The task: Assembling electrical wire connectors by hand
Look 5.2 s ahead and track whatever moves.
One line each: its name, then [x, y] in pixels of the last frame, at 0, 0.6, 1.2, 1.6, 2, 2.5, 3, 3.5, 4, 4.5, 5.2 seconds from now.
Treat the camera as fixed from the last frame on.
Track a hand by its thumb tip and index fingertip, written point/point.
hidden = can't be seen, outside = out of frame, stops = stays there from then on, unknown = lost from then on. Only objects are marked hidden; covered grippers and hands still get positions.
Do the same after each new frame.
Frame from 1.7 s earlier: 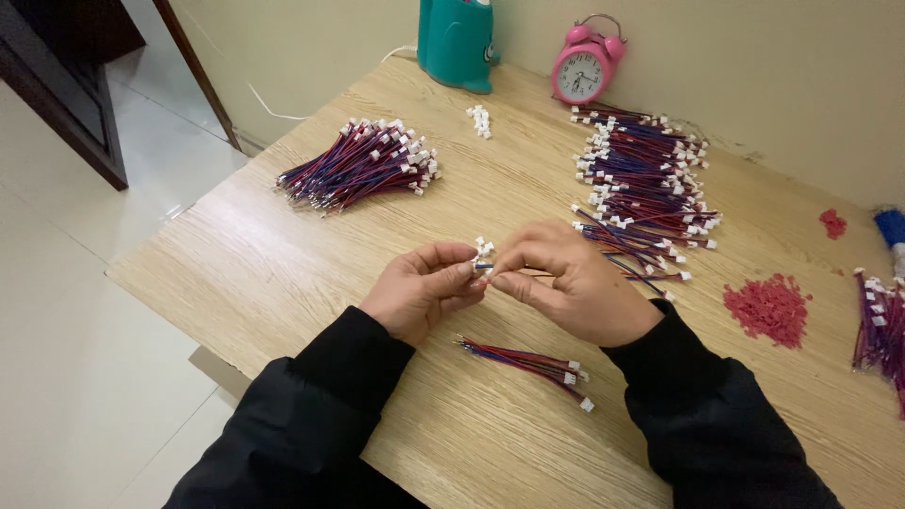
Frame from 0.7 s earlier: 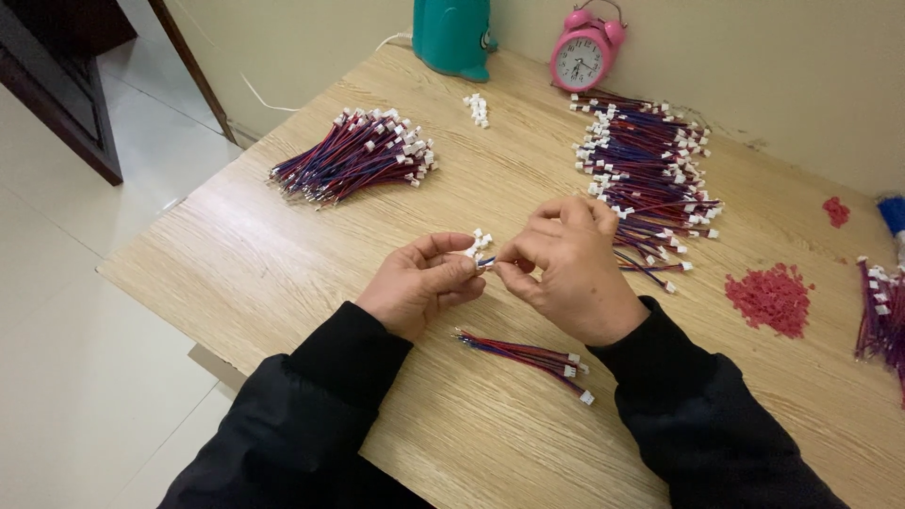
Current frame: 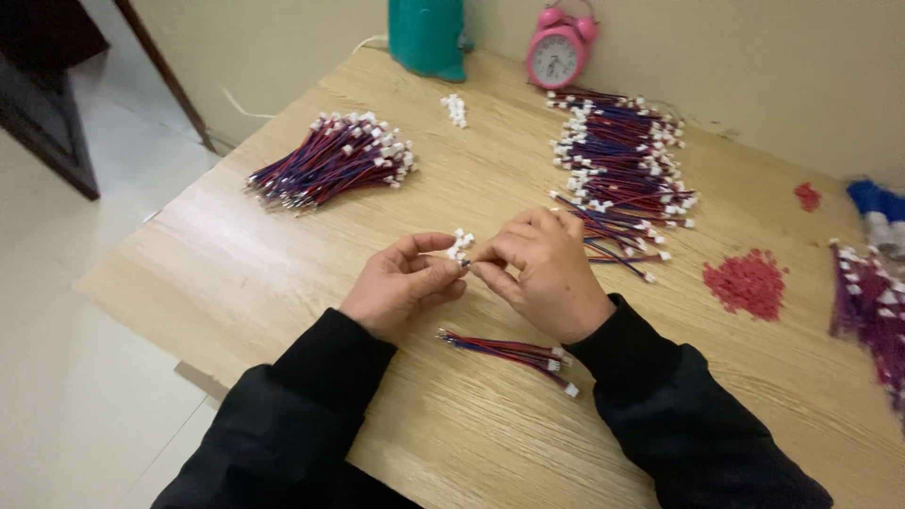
red and blue wire harness: [470, 263] [546, 261] [618, 259] stops
red and blue wire harness: hidden [511, 345] [516, 348] [538, 298] [544, 298] [526, 274] [487, 277] [486, 267] stops
small white connector housing: [461, 260] [513, 263] [573, 267] [573, 267] hidden hidden hidden hidden hidden hidden hidden
left hand: [459, 269]/[452, 243] [489, 361]/[489, 339] [485, 368]/[484, 342] [525, 334]/[523, 276] [535, 304]/[545, 302] [469, 284]/[476, 278] [476, 284]/[483, 280] [475, 273]/[474, 268] [476, 272]/[472, 265] [470, 265]/[471, 262] [470, 266]/[470, 266]
right hand: [476, 266]/[481, 267] [567, 313]/[578, 289] [552, 354]/[554, 345] [573, 319]/[566, 279] [560, 321]/[553, 263] [578, 264]/[587, 240] [495, 279]/[493, 278] [502, 267]/[496, 268] [500, 270]/[495, 269] [497, 264]/[495, 272] [498, 261]/[493, 268]

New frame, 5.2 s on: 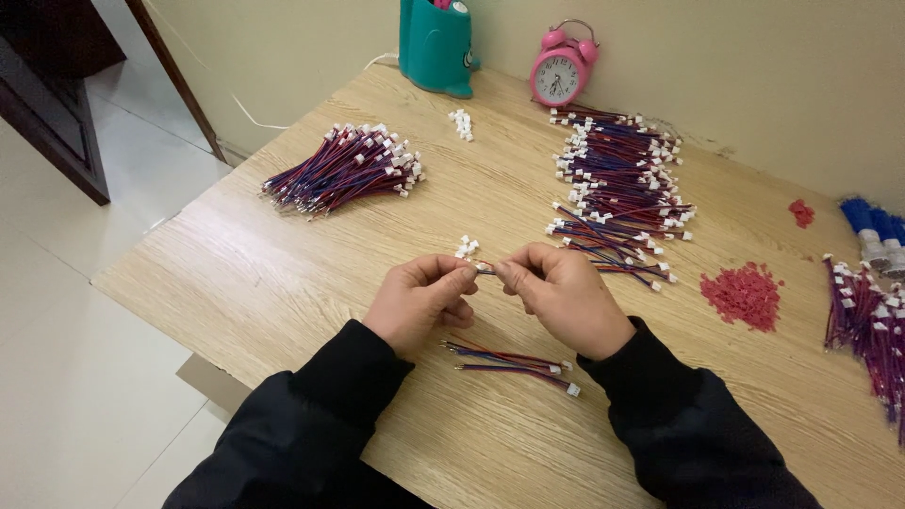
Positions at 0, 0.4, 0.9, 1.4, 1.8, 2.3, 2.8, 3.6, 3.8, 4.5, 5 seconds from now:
red and blue wire harness: [488, 271] [483, 282] [515, 267] [513, 272] [496, 282] [492, 285] stops
left hand: [475, 272]/[475, 272] [471, 281]/[471, 274] [485, 248]/[482, 238] [477, 258]/[476, 250] [467, 284]/[466, 272] [478, 283]/[476, 274] [477, 287]/[475, 279] [465, 283]/[471, 269] [466, 285]/[472, 271] [471, 288]/[475, 274] [474, 294]/[478, 277]
right hand: [502, 267]/[497, 273] [493, 282]/[487, 283] [525, 269]/[523, 274] [523, 272]/[520, 275] [510, 282]/[506, 284] [504, 284]/[502, 286] [502, 286]/[498, 285] [504, 284]/[499, 287] [501, 285]/[497, 288] [499, 287]/[501, 291] [500, 294]/[502, 293]

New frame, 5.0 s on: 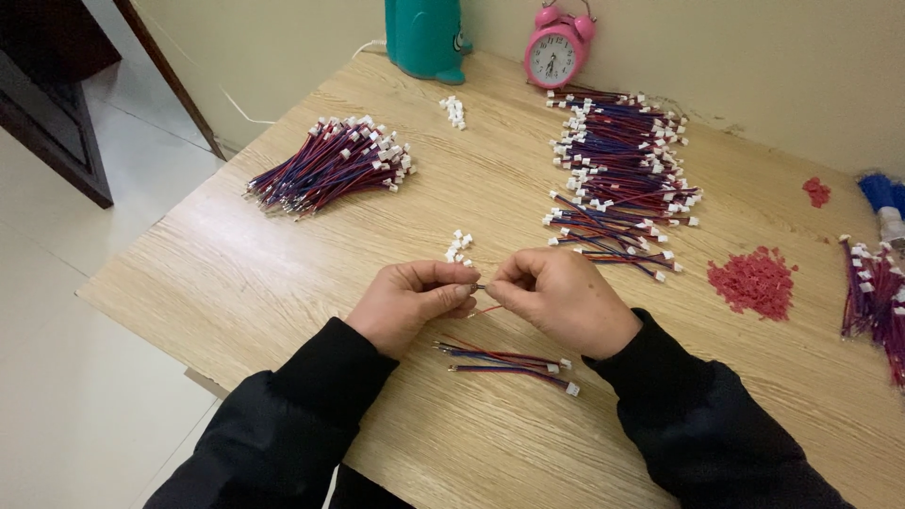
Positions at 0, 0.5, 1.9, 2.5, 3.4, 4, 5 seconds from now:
red and blue wire harness: [484, 288] [479, 292] [477, 270] [478, 270] [478, 273] [614, 261] [671, 318]
red and blue wire harness: [503, 355] [503, 355] [503, 355] [503, 355] [503, 355] [503, 355] [557, 316]
red and blue wire harness: [495, 358] [495, 358] [495, 358] [495, 358] [495, 358] [495, 358] [514, 349]
small white connector housing: [472, 287] hidden [463, 272] [463, 273] [467, 275] [577, 275] [577, 275]
left hand: [467, 292]/[472, 274] [469, 294]/[474, 278] [458, 274]/[463, 263] [459, 276]/[464, 265] [462, 279]/[466, 266] [520, 371]/[517, 344] [495, 360]/[493, 345]
right hand: [493, 293]/[495, 292] [488, 292]/[489, 294] [487, 278]/[491, 284] [490, 277]/[494, 283] [483, 276]/[487, 285] [599, 266]/[603, 245] [601, 316]/[588, 288]

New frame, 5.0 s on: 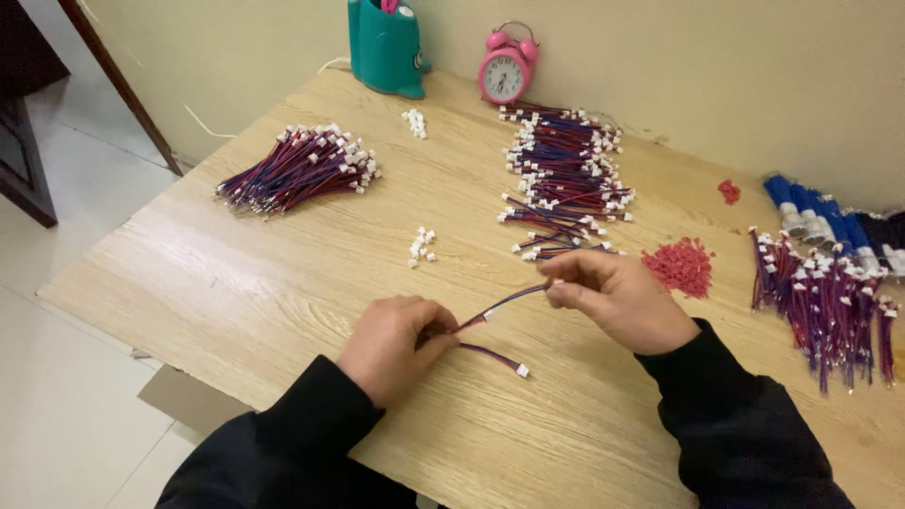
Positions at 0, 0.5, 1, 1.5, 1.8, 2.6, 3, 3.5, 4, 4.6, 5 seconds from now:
red and blue wire harness: [512, 297] [529, 281] [449, 238] [468, 249] [470, 260] [448, 258] [449, 253] [464, 239] [464, 252] [454, 263] [451, 266]
left hand: [457, 338]/[455, 325] [517, 287]/[524, 273] [400, 257]/[405, 253] [424, 261]/[429, 258] [424, 269]/[427, 267] [437, 262]/[438, 259] [438, 260]/[439, 254] [425, 244]/[427, 230] [436, 256]/[433, 250] [429, 261]/[433, 250] [429, 266]/[434, 255]
right hand: [549, 294]/[537, 270] [537, 292]/[527, 250] [490, 283]/[481, 249] [513, 240]/[515, 211] [515, 239]/[514, 228] [455, 260]/[452, 265] [454, 256]/[452, 247] [468, 244]/[466, 244] [472, 256]/[470, 254] [465, 258]/[460, 258] [464, 265]/[457, 266]

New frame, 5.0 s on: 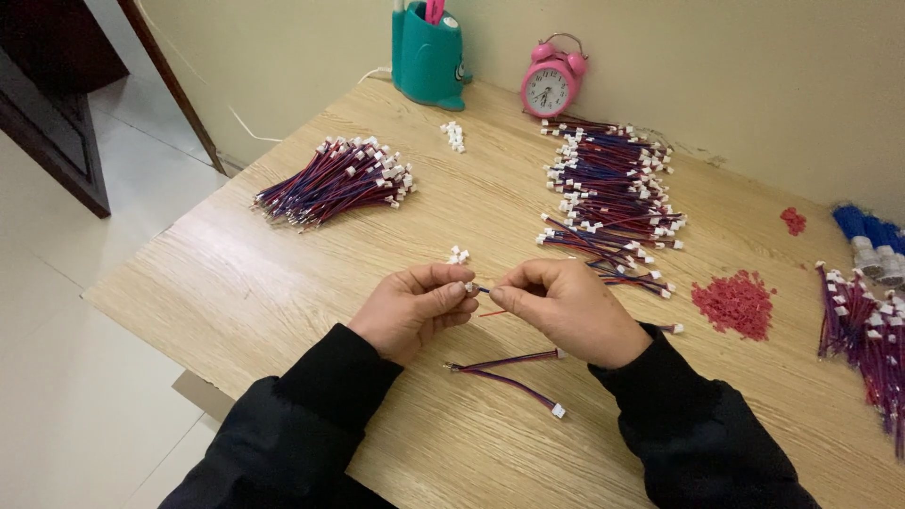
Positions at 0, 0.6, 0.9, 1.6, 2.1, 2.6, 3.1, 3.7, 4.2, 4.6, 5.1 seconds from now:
red and blue wire harness: [486, 291] [490, 293] [489, 296] [488, 298] [484, 296] [479, 286] [478, 283] [479, 284] [478, 285] [484, 283] [558, 290]
red and blue wire harness: [506, 361] [506, 361] [506, 361] [506, 361] [506, 361] [506, 361] [506, 361] [506, 361] [506, 361] [506, 361] [541, 359]
small white connector housing: [470, 287] [474, 293] [474, 295] hidden hidden [467, 284] [463, 282] [465, 286] [466, 285] [469, 283] [522, 272]
left hand: [463, 288]/[468, 277] [469, 294]/[473, 280] [469, 297]/[473, 283] [471, 299]/[475, 285] [471, 299]/[475, 286] [461, 285]/[467, 274] [458, 284]/[464, 273] [462, 287]/[467, 276] [463, 285]/[468, 276] [464, 287]/[467, 271] [515, 367]/[505, 354]
right hand: [502, 293]/[494, 293] [499, 297]/[500, 298] [497, 299]/[502, 301] [495, 301]/[500, 303] [491, 298]/[492, 300] [485, 301]/[484, 297] [486, 296]/[490, 300] [495, 289]/[496, 291] [490, 290]/[489, 290] [491, 289]/[494, 285] [541, 302]/[549, 290]

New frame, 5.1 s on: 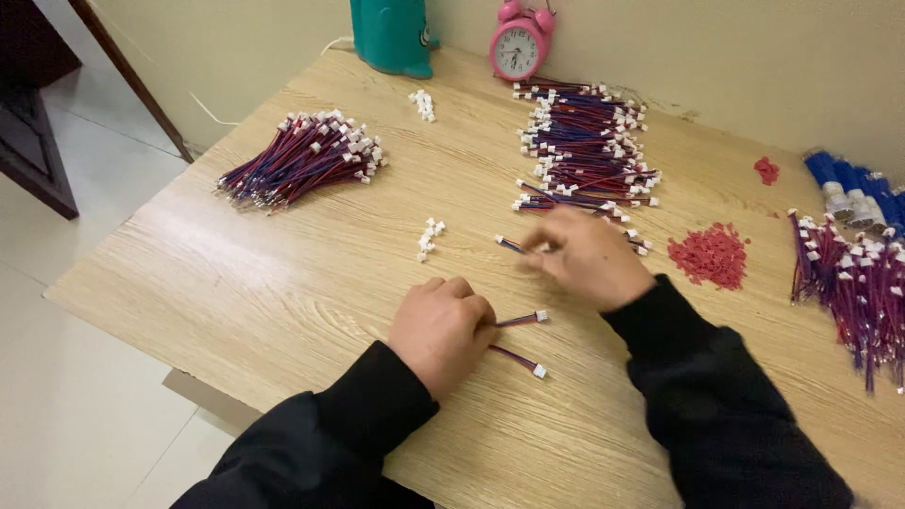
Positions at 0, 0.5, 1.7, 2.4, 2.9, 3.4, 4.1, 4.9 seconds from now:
red and blue wire harness: [515, 321] [512, 302] [487, 274] [464, 266] [465, 264] [453, 283] [474, 262] [476, 267]
left hand: [497, 334]/[486, 322] [489, 302]/[479, 284] [435, 285]/[437, 286] [438, 262]/[447, 265] [456, 267]/[457, 267] [442, 291]/[438, 294] [443, 224]/[439, 212] [446, 262]/[441, 247]
right hand: [518, 267]/[525, 256] [531, 307]/[543, 295] [542, 261]/[543, 243] [480, 267]/[477, 275] [480, 267]/[476, 273] [463, 282]/[461, 278] [480, 269]/[478, 271] [490, 272]/[484, 269]

